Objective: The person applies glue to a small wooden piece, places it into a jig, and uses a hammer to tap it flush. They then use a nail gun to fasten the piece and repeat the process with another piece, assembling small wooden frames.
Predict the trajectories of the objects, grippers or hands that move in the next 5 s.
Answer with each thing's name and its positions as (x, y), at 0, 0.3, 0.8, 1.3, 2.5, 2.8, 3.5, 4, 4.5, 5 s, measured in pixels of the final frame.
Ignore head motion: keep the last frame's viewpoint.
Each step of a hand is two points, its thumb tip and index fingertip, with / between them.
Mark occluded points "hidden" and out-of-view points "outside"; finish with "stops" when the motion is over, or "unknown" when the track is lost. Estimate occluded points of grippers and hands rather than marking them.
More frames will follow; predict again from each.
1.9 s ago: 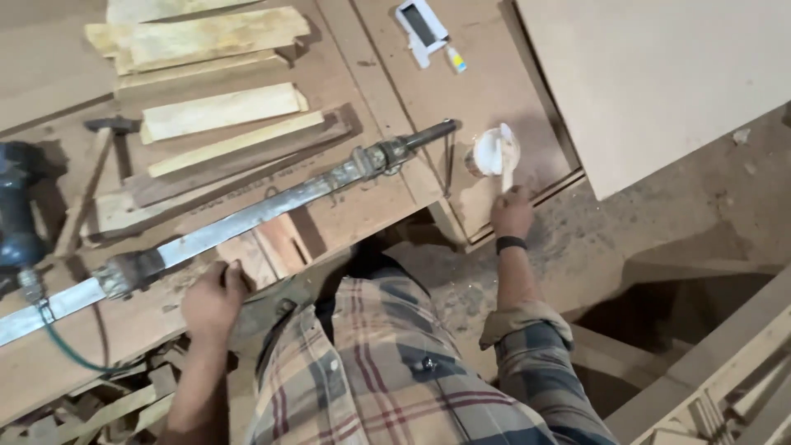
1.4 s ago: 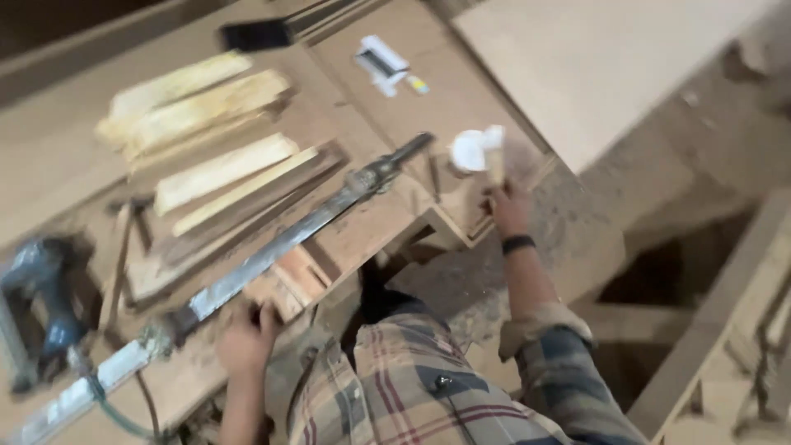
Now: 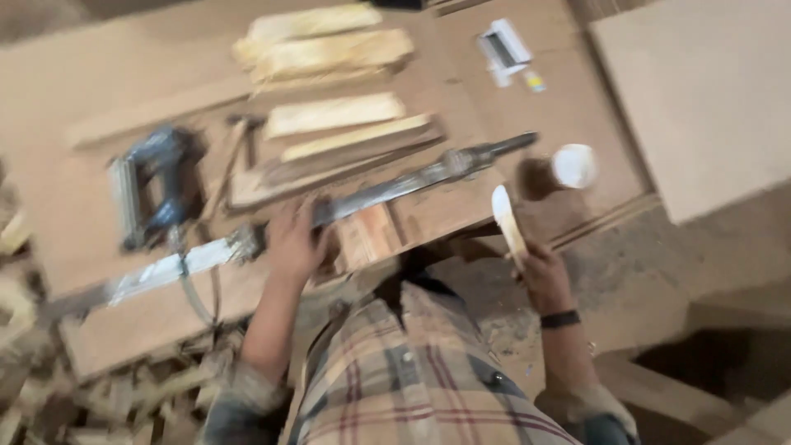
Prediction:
wooden glue spreader stick: (509, 227) (390, 283) (369, 275) (374, 306) (433, 287) (419, 265) (412, 267) (412, 263) (412, 259) (424, 251)
left hand: (330, 228)/(310, 198) (353, 223)/(340, 200) (358, 223)/(340, 198) (355, 225)/(340, 198) (374, 228)/(356, 195) (375, 228)/(355, 196) (374, 232)/(352, 200) (378, 229)/(355, 199) stops
right hand: (520, 253)/(514, 243) (408, 302)/(401, 287) (382, 310)/(382, 279) (384, 332)/(373, 302) (444, 312)/(438, 281) (428, 295)/(419, 269) (418, 299)/(413, 268) (420, 301)/(414, 269) (418, 288)/(420, 258) (421, 270)/(425, 244)

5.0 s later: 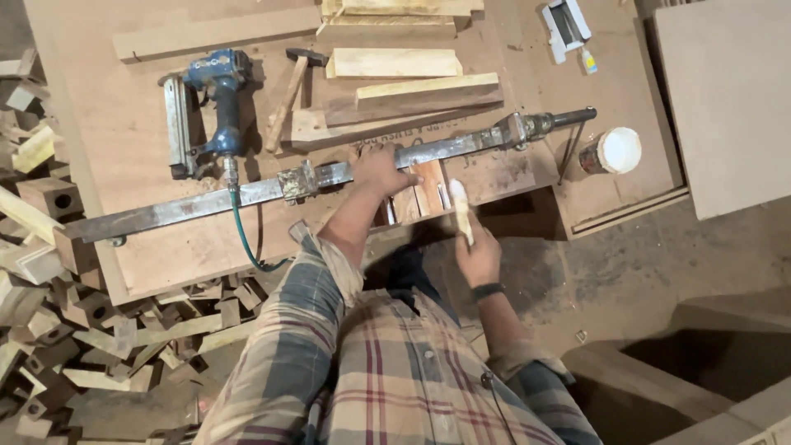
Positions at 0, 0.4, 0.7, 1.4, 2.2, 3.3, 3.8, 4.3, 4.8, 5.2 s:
wooden glue spreader stick: (462, 213) (460, 244) (458, 242) (413, 251) (405, 242) (632, 157) (604, 150) (615, 156) stops
pale wooden rail with tenons: (394, 62) (394, 62) (394, 62) (394, 62) (394, 62) (394, 62) (405, 66) (375, 45) (469, 164) (458, 175)
left hand: (420, 184)/(399, 149) (421, 183)/(400, 148) (421, 183)/(399, 149) (411, 182)/(401, 146) (411, 179)/(402, 149) (392, 175)/(371, 150) (371, 74)/(357, 53) (362, 68)/(370, 26) (397, 209)/(377, 168) (396, 238)/(374, 220)
right hand: (457, 231)/(464, 206) (465, 267)/(466, 244) (459, 241)/(454, 231) (424, 266)/(416, 250) (411, 268)/(409, 242) (619, 165)/(632, 159) (590, 155)/(596, 146) (575, 173)/(573, 171) (420, 194)/(412, 147) (431, 197)/(424, 167)

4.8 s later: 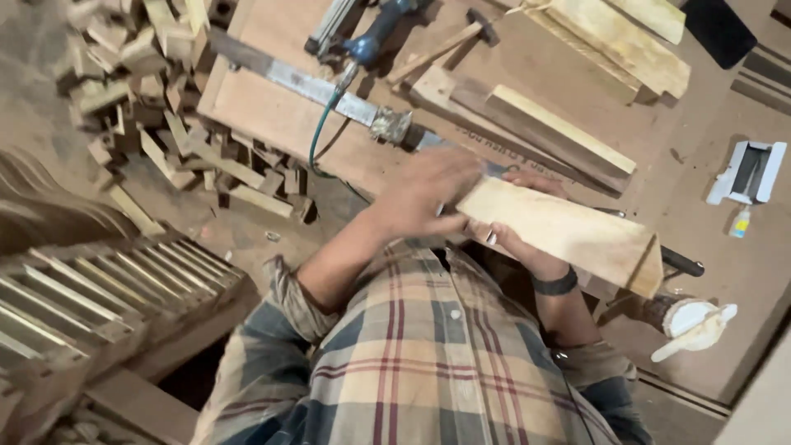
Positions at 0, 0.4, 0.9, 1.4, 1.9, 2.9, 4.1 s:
pale wooden rail with tenons: (556, 232) (538, 233) (504, 215) (492, 224) (474, 250) (477, 256) (462, 215)
reddish mortised wood block: (461, 207) (456, 207) (455, 212) (448, 206) (439, 199) (439, 199) hidden
reddish mortised wood block: (500, 218) (500, 218) (500, 218) (500, 218) (500, 218) (500, 218) (509, 244)
left hand: (462, 218)/(474, 171) (441, 239)/(436, 210) (455, 228)/(448, 210) (484, 266)/(486, 167) (521, 314)/(532, 274) (524, 284)/(545, 258) (439, 237)/(460, 192)
right hand: (491, 222)/(520, 178) (498, 232)/(515, 202) (463, 220)/(476, 191) (488, 258)/(505, 175) (470, 274)/(472, 252) (522, 299)/(510, 288) (492, 266)/(541, 226)

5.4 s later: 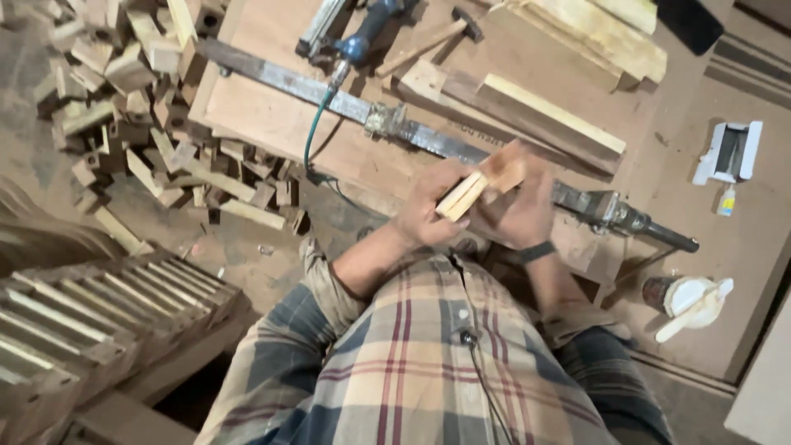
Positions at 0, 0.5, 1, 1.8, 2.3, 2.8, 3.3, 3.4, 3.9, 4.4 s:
pale wooden rail with tenons: (461, 197) (460, 202) (476, 187) (489, 193) (506, 191) (506, 194) (501, 198) (502, 196) (481, 198) (561, 245)
reddish mortised wood block: hidden hidden hidden hidden hidden hidden hidden hidden (453, 181) (474, 201)
reddish mortised wood block: (507, 168) (520, 166) (557, 190) (538, 204) (548, 182) (542, 181) (536, 187) (537, 185) (542, 182) (691, 263)
left hand: (463, 223)/(479, 179) (461, 231)/(485, 191) (484, 215)/(490, 173) (505, 221)/(517, 160) (508, 213)/(513, 168) (507, 227)/(514, 165) (502, 229)/(515, 169) (504, 229)/(515, 166) (453, 180)/(443, 157) (475, 214)/(465, 208)
right hand: (485, 192)/(524, 152) (480, 187)/(547, 152) (560, 215)/(587, 168) (492, 266)/(575, 178) (533, 232)/(544, 162) (522, 225)/(521, 153) (522, 233)/(516, 163) (521, 232)/(515, 163) (516, 227)/(560, 148) (697, 302)/(736, 259)

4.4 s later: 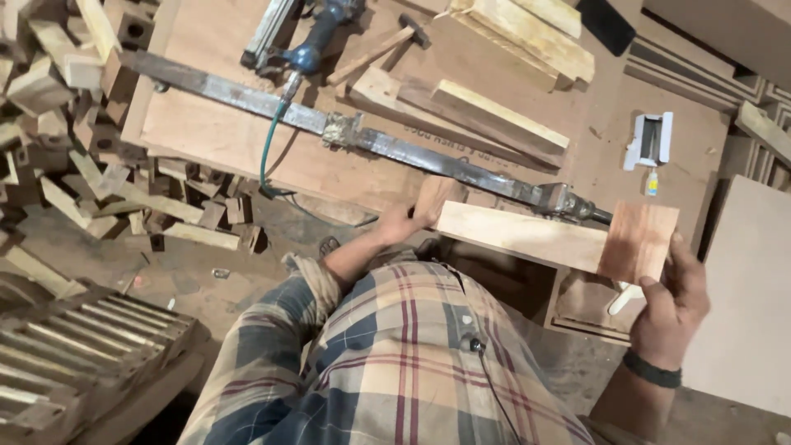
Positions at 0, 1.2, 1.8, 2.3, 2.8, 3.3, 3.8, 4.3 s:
pale wooden rail with tenons: (522, 236) (451, 168) stops
reddish mortised wood block: (436, 201) (381, 123) stops
reddish mortised wood block: (638, 241) (549, 182) stops
wooden spacer jig with pale board: (488, 122) (488, 122) (481, 114) (461, 207) (439, 209) (442, 200) (448, 187) (473, 200)
left hand: (439, 215)/(428, 210) (364, 154)/(355, 137) (372, 159)/(353, 137) (411, 241)/(412, 207) (402, 198)/(413, 199) (411, 196)/(420, 196) (416, 167)/(422, 164) (443, 197)/(464, 141)
right hand: (647, 276)/(674, 233) (514, 211)/(546, 172) (531, 130)/(541, 115) (523, 232)/(532, 211) (507, 245)/(507, 229) (513, 226)/(510, 219) (514, 204)/(517, 198) (520, 209)/(520, 207)

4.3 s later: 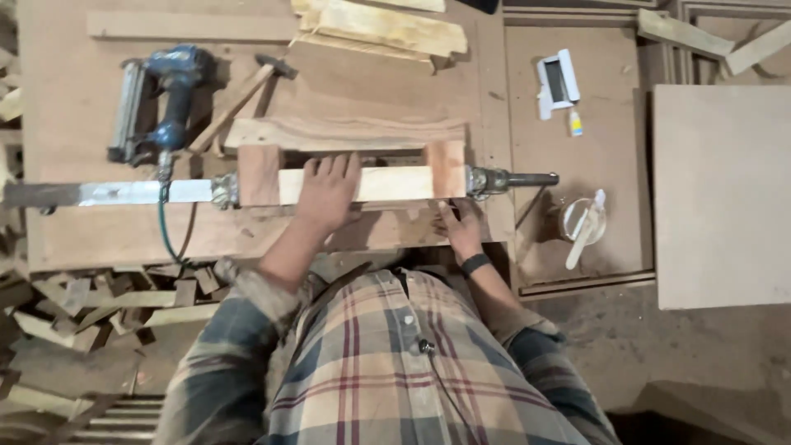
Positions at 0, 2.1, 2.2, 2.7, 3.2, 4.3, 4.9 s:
pale wooden rail with tenons: (361, 184) (354, 197) (354, 196) (354, 199) (351, 195) (356, 184) (361, 183)
wooden-handled hammer: (235, 108) (235, 108) (235, 108) (235, 108) (235, 108) (235, 108) (344, 98)
metal bar clamp screw handle: (529, 206) (547, 215) (550, 203) (555, 151) (548, 205) hidden hidden
left hand: (360, 214)/(356, 155) (350, 224)/(348, 178) (352, 221)/(348, 177) (350, 221)/(347, 176) (350, 221)/(348, 173) (336, 196)/(320, 158) (286, 204)/(231, 168)
right hand: (439, 199)/(442, 195) (540, 218)/(549, 205) (557, 234)/(548, 228) (590, 87)/(588, 80) (523, 152)/(515, 162) (254, 89)/(246, 70) (371, 125)/(353, 102)

